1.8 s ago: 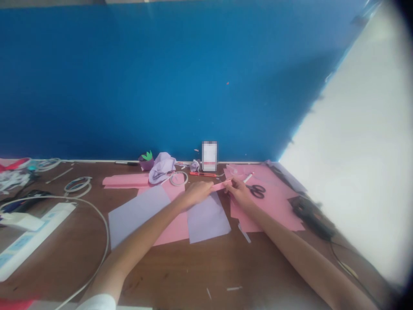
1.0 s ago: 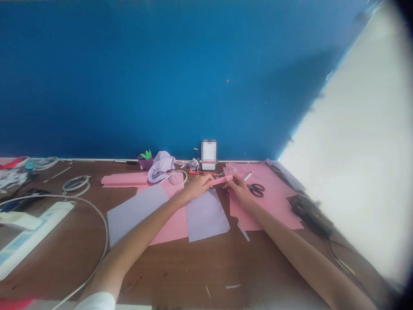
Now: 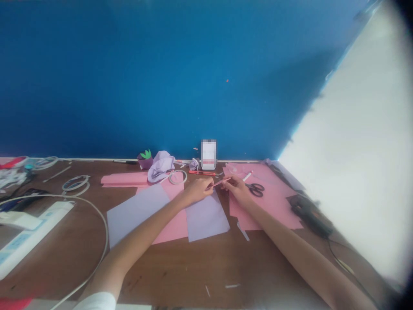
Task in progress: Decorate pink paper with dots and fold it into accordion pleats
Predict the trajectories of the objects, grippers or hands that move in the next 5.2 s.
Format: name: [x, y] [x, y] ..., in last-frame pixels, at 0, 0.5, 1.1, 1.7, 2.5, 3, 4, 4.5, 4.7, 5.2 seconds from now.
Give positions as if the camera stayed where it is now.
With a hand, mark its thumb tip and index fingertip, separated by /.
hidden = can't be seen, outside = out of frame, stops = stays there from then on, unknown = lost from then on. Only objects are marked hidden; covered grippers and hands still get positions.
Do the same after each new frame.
pleated pink dotted paper: [219, 183] [218, 184] [217, 187] [217, 187] [215, 192] [216, 187] [217, 186] [216, 186] [216, 186] [214, 192]
left hand: [211, 189]/[212, 189] [211, 191]/[209, 190] [213, 191]/[212, 191] [211, 192]/[210, 190] [212, 194]/[211, 194] [213, 189]/[208, 189] [210, 188]/[209, 188] [210, 187]/[212, 189] [213, 186]/[214, 189] [217, 192]/[217, 199]
right hand: [225, 182]/[225, 181] [223, 183]/[224, 182] [224, 186]/[227, 188] [222, 187]/[225, 187] [219, 197]/[220, 195] [220, 189]/[219, 191] [223, 186]/[219, 186] [225, 185]/[220, 186] [225, 185]/[220, 186] [222, 190]/[214, 194]

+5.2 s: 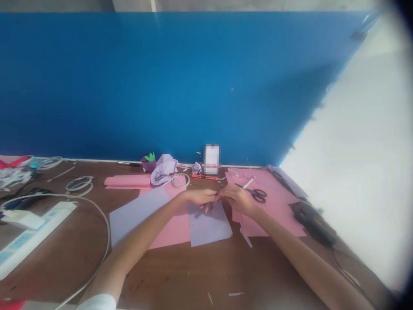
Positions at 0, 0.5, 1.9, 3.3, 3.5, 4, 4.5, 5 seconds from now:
left hand: [220, 197]/[219, 204] [217, 194]/[216, 198] [213, 195]/[213, 195] [215, 193]/[213, 194] [213, 193]/[212, 194] [213, 194]/[222, 188] [214, 193]/[217, 192] [213, 193]/[216, 190]
right hand: [225, 195]/[218, 198] [225, 193]/[220, 194] [229, 195]/[227, 197] [229, 191]/[227, 192] [228, 191]/[225, 190] [228, 191]/[224, 190] [228, 191]/[223, 191] [225, 193]/[224, 195]

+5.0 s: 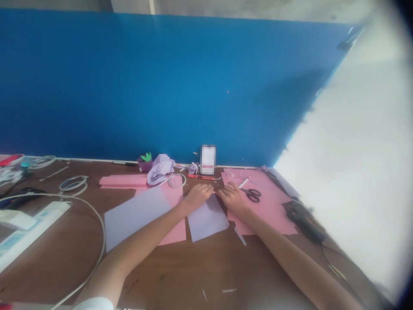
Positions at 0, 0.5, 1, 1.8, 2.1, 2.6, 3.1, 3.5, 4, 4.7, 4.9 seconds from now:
pleated pink dotted paper: [216, 192] [215, 191] [213, 189] [212, 186] [213, 187] [213, 186] [214, 184] [216, 183] [216, 180] [218, 185] [218, 186]
left hand: [209, 193]/[212, 190] [208, 191]/[211, 190] [206, 189]/[209, 188] [202, 186]/[207, 183] [203, 187]/[206, 185] [201, 187]/[207, 183] [206, 184]/[205, 186] [208, 186]/[206, 186] [206, 184]/[205, 185] [210, 189]/[209, 193] [211, 189]/[210, 193]
right hand: [221, 193]/[219, 195] [224, 191]/[219, 192] [224, 191]/[218, 187] [227, 191]/[219, 186] [229, 193]/[219, 186] [231, 193]/[220, 188] [232, 187]/[226, 185] [233, 187]/[229, 180] [234, 186]/[231, 177] stops

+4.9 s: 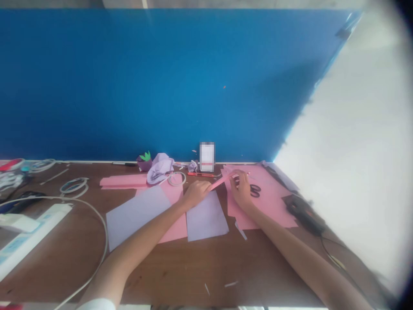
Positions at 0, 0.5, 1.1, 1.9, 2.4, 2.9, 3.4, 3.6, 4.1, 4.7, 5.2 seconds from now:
left hand: [210, 186]/[210, 190] [212, 189]/[212, 193] [210, 186]/[212, 187] [216, 183]/[215, 181] [219, 188]/[215, 183] [216, 185]/[215, 180] [215, 185]/[216, 179] [214, 184]/[215, 178] [214, 182]/[217, 181] [216, 183]/[216, 182] [211, 180]/[211, 180]
right hand: [234, 179]/[232, 173] [234, 179]/[232, 172] [226, 184]/[224, 175] [221, 178]/[222, 168] [222, 178]/[223, 173] [223, 177]/[224, 171] [223, 178]/[224, 170] [223, 177]/[224, 170] [221, 178]/[222, 171] [217, 182]/[216, 180] [221, 178]/[223, 179]

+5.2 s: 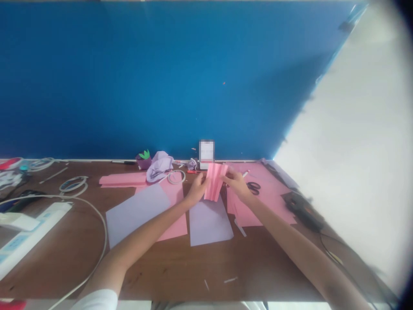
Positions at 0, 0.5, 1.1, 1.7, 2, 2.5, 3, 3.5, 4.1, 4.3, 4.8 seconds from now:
pleated pink dotted paper: [215, 182] [218, 182] [218, 181] [216, 182] [217, 183] [218, 183] [218, 183] [217, 183] [219, 183] [218, 183] [212, 171]
left hand: [211, 178]/[211, 178] [211, 179]/[209, 182] [214, 182]/[213, 181] [213, 181]/[212, 179] [215, 184]/[213, 181] [215, 184]/[214, 182] [215, 183]/[214, 183] [211, 181]/[211, 185] [213, 182]/[213, 186] [212, 181]/[211, 184] [199, 173]/[199, 179]
right hand: [220, 176]/[222, 177] [224, 174]/[226, 169] [222, 179]/[220, 180] [219, 177]/[220, 180] [217, 179]/[220, 182] [217, 180]/[217, 182] [218, 180]/[217, 182] [219, 181]/[219, 182] [219, 180]/[219, 182] [222, 180]/[221, 183] [226, 174]/[223, 174]

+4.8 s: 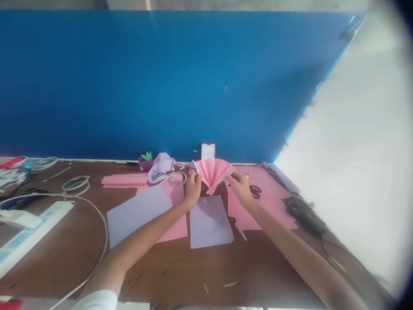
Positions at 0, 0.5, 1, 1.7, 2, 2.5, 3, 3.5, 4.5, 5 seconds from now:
pleated pink dotted paper: [213, 173] [214, 173] [216, 174] [218, 189] [217, 188] [217, 186] stops
left hand: [200, 175]/[200, 181] [199, 174]/[200, 176] [196, 172]/[196, 174] [217, 186]/[217, 181] [217, 185]/[216, 177] [218, 184]/[215, 177] [216, 183]/[214, 176] [215, 183]/[213, 180] [215, 182]/[214, 177] [216, 182]/[215, 177]
right hand: [228, 177]/[224, 176] [231, 173]/[229, 176] [236, 170]/[238, 175] [225, 178]/[228, 177] [225, 177]/[226, 174] [225, 175]/[223, 178] [221, 179]/[220, 183] stops

